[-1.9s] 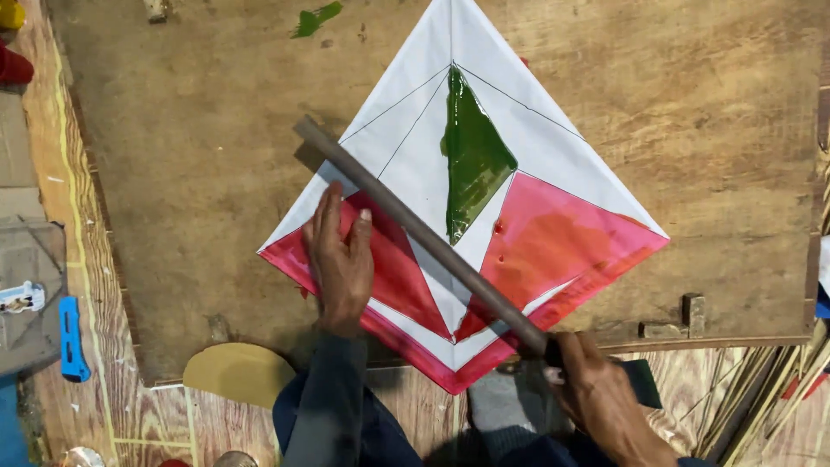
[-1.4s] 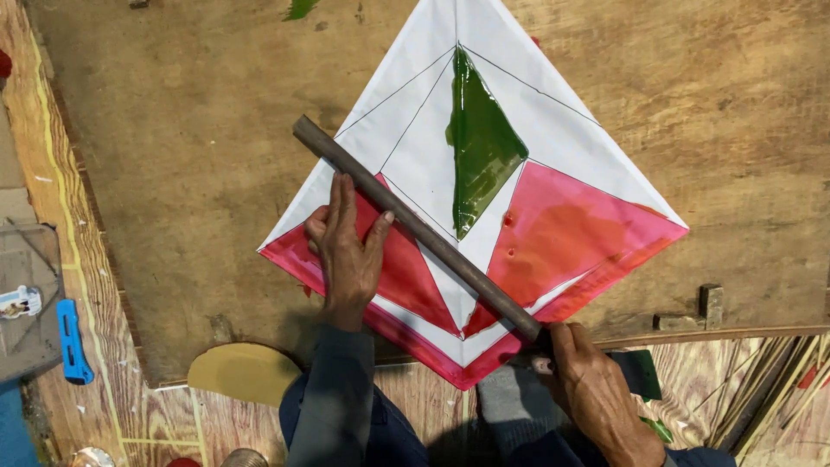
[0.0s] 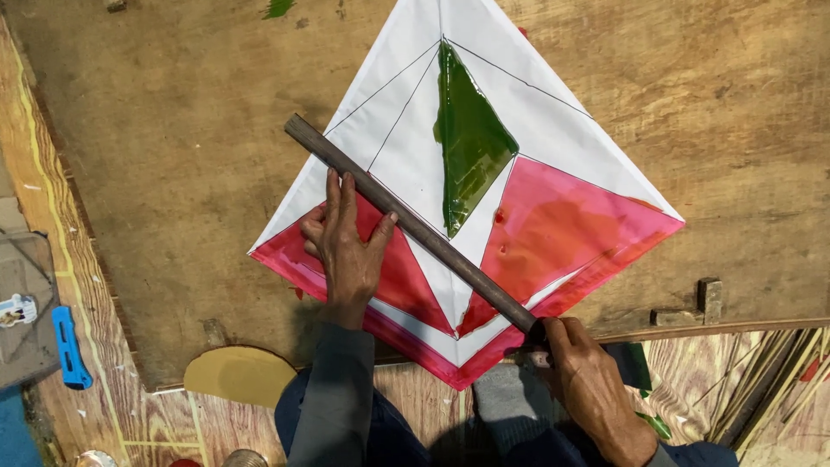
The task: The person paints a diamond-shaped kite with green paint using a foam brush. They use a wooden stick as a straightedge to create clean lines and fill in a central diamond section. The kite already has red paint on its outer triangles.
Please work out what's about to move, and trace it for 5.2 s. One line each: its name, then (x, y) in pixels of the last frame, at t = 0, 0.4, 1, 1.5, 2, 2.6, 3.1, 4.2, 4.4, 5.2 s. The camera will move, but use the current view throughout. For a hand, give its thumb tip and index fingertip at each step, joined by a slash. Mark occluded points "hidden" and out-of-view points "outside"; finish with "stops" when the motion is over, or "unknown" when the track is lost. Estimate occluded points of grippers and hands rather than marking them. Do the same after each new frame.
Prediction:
long dark wooden stick: (432, 243) (435, 243) (426, 235) (430, 237) (428, 238) (420, 229) stops
foam paintbrush with dark handle: (612, 363) (643, 330) (597, 244) (588, 339) (617, 297) (463, 122) (429, 128) (409, 133) (418, 131) (441, 144)
left hand: (394, 218)/(347, 175) (396, 217)/(348, 175) (411, 241)/(412, 194) (413, 242)/(421, 214) (418, 235)/(370, 182) (421, 243)/(367, 178) stops
right hand: (542, 370)/(545, 329) (632, 339)/(620, 304) (550, 307)/(552, 279) (560, 386)/(553, 361) (596, 341)/(587, 310) (462, 123)/(457, 123) (415, 126)/(420, 126) (399, 130)/(403, 129) (410, 127)/(412, 120) (432, 139)/(434, 135)

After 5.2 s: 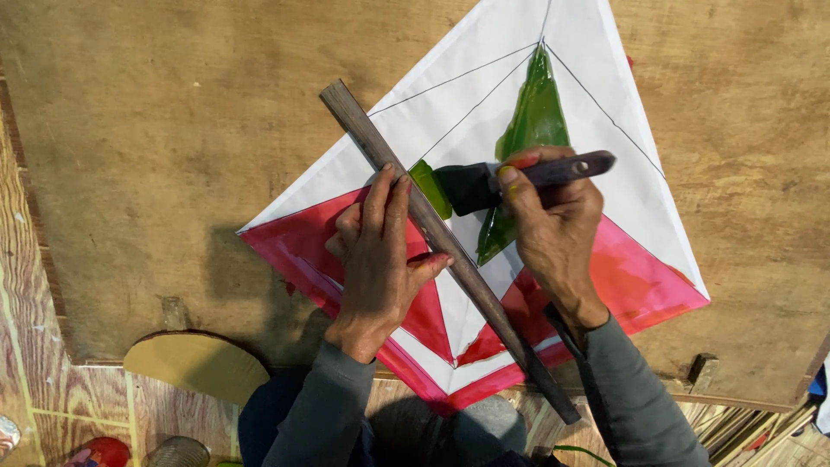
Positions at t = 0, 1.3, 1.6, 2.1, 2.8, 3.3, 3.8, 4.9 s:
foam paintbrush with dark handle: (519, 179) (536, 215) (540, 220) (536, 232) (549, 226) (536, 159) (556, 132) (585, 110)
right hand: (510, 170)/(514, 167) (526, 211)/(529, 203) (535, 213)/(539, 210) (529, 228)/(533, 223) (546, 219)/(548, 215) (528, 152)/(536, 144) (547, 120)/(557, 119) (576, 93)/(590, 94)

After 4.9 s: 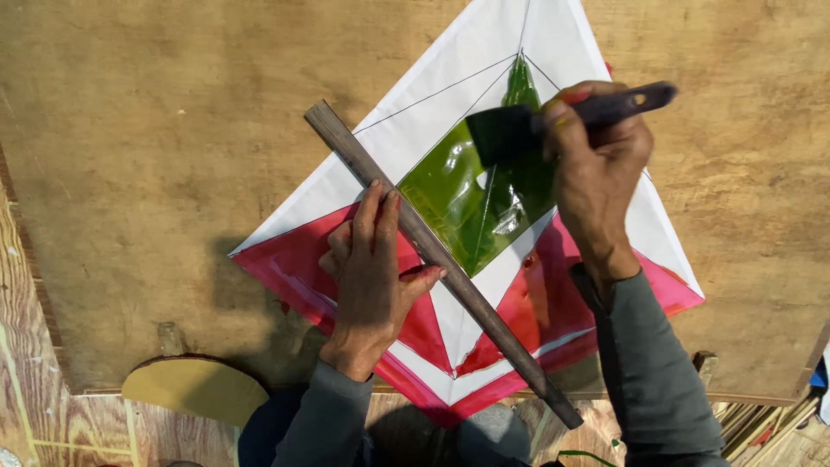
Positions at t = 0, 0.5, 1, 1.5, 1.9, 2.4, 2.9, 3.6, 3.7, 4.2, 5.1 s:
foam paintbrush with dark handle: (564, 119) (589, 130) (598, 143) (561, 133) (556, 136) (559, 136) (553, 149) (539, 160) (548, 166) (540, 214) (636, 414)
right hand: (555, 103)/(568, 104) (582, 117)/(592, 117) (600, 132)/(619, 135) (561, 126)/(578, 133) (554, 130)/(570, 135) (558, 128)/(573, 134) (548, 144)/(563, 146) (537, 158)/(553, 158) (547, 164)/(564, 167) (537, 215)/(553, 215) (553, 414)/(577, 405)

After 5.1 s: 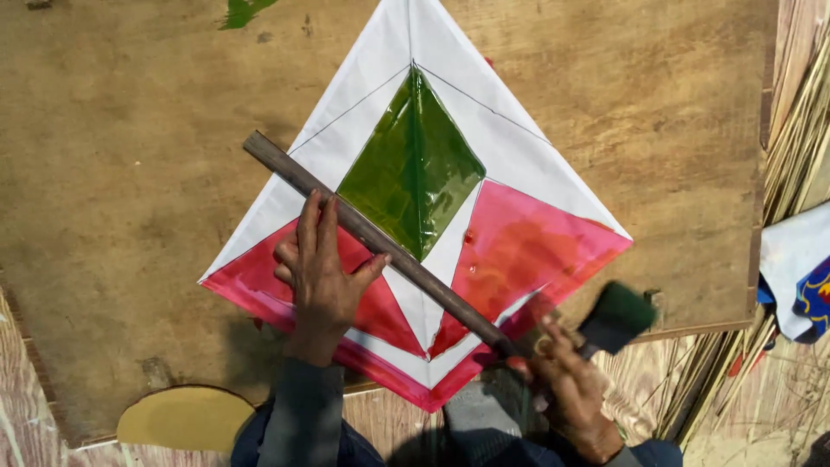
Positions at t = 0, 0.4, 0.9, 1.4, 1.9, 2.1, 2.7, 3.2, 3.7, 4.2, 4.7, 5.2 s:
diamond-shaped painted kite: (419, 218) (419, 218) (432, 223) (435, 224) (388, 155) (389, 146) (370, 165) (375, 160) (393, 157) stops
long dark wooden stick: (399, 261) (405, 264) (416, 278) (431, 269) (485, 209) (504, 194) (547, 182) (601, 176) (623, 159) stops
foam paintbrush with dark handle: (590, 348) (562, 366) (574, 374) (607, 391) (669, 395) (677, 392) (697, 399) (709, 387) (695, 352) (683, 344) (453, 274) (413, 296)
left hand: (388, 261)/(332, 202) (287, 235)/(250, 211) (264, 244)/(251, 219) (251, 245)/(258, 240) (240, 259)/(245, 258) (272, 287)/(276, 287) (452, 330)/(456, 323) (422, 302)/(432, 304) (494, 267)/(518, 264) (524, 347)/(534, 327) (455, 353)/(445, 365) (458, 346)/(435, 360)
right hand: (523, 368)/(537, 351) (519, 392)/(522, 381) (527, 403)/(531, 390) (557, 418)/(559, 400) (583, 392)/(604, 401) (588, 385)/(609, 391) (613, 371)/(628, 393) (630, 357)/(645, 383) (620, 327)/(639, 345) (756, 403)/(692, 329) (451, 282)/(461, 273) (406, 304)/(412, 295)

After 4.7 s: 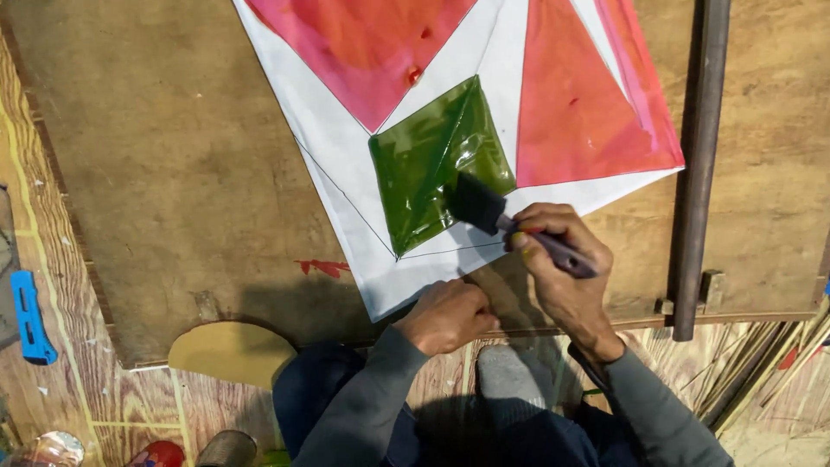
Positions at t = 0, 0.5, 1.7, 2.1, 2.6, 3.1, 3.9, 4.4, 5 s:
diamond-shaped painted kite: (456, 110) (456, 110) (456, 110) (457, 111) (463, 108) (462, 107) (531, 81) (542, 85) (511, 71)
long dark wooden stick: (702, 130) (702, 130) (702, 130) (708, 131) (707, 135) (745, 144) (728, 153) (781, 165) (779, 155)
foam paintbrush with dark handle: (515, 228) (471, 248) outside (779, 337) (701, 253) (726, 277) (700, 292) (722, 280) (727, 285)
left hand: (498, 315)/(485, 326) (502, 308)/(476, 320) (413, 276)/(410, 260) (386, 296)/(350, 269) (388, 292)/(363, 264) (407, 327)/(363, 301) (506, 358)/(501, 309) (494, 334)/(520, 305) (515, 313)/(533, 266)
right hand: (512, 236)/(523, 229) (463, 255)/(470, 247) outside (676, 255)/(720, 229) (691, 259)/(700, 254) (707, 274)/(728, 267) (685, 293)/(700, 289) (709, 280)/(726, 291) (711, 285)/(727, 276)

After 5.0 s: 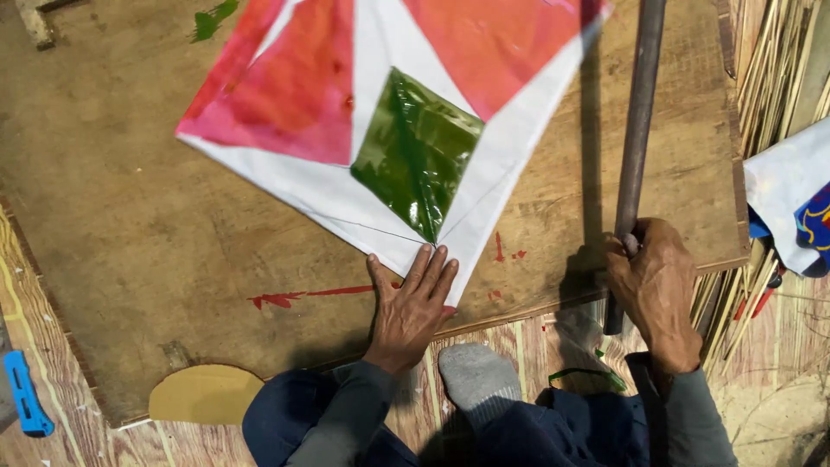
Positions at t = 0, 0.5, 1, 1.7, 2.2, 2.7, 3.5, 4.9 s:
diamond-shaped painted kite: (399, 95) (323, 108) (331, 120) stops
long dark wooden stick: (638, 119) (582, 122) (555, 127) (466, 138) (454, 142) stops
foam paintbrush with dark handle: (630, 244) (586, 252) (562, 251) (534, 303) (524, 305) (523, 303) (523, 298) (582, 189)
left hand: (455, 308)/(456, 261) (482, 276)/(455, 235) (530, 236)/(505, 198) (475, 312)/(473, 282) (466, 313)/(442, 261) (462, 326)/(455, 275) (457, 225)/(455, 184) (450, 226)/(450, 181)
right hand: (615, 246)/(631, 235) (563, 254)/(578, 242) (543, 251)/(561, 238) (466, 260)/(484, 258) (450, 254)/(471, 258) (448, 250)/(471, 255) (449, 256)/(469, 250) (596, 162)/(572, 167)

